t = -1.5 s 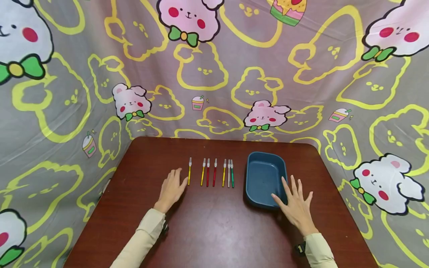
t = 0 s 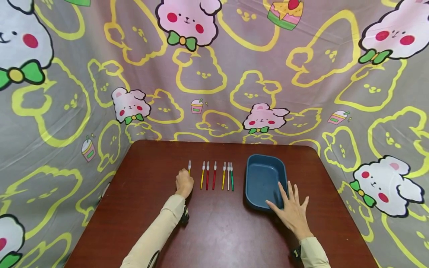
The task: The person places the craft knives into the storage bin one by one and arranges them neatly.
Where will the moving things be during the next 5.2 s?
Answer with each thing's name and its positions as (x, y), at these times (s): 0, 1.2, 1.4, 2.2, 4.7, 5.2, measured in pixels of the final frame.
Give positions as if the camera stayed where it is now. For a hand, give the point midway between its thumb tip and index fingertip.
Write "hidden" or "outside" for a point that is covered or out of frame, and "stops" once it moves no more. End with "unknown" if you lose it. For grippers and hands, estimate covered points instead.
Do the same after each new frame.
yellow craft knife: (189, 173) (195, 174) (198, 173) (223, 174) hidden (276, 195)
left hand: (187, 177) (195, 176) (198, 174) (222, 176) unknown

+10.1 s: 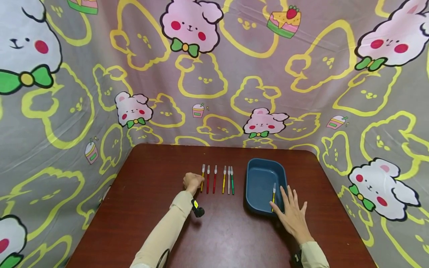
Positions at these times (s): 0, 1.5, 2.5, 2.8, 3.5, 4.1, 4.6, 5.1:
yellow craft knife: (202, 178) (230, 174) (255, 180) (261, 183) (268, 191) (273, 197) stops
left hand: (203, 180) (229, 175) (255, 181) (262, 185) unknown

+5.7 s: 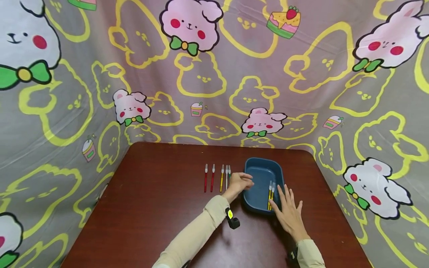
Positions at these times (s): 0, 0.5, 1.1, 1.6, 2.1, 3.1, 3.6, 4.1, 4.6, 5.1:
left hand: (253, 181) (238, 178) (220, 177) (210, 177) stops

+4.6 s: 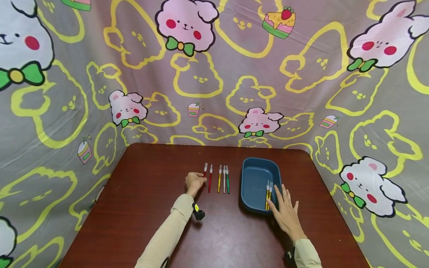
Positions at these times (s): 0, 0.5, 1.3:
red craft knife: (205, 177) (205, 178) (215, 172)
left hand: (205, 179) (205, 180) (214, 174)

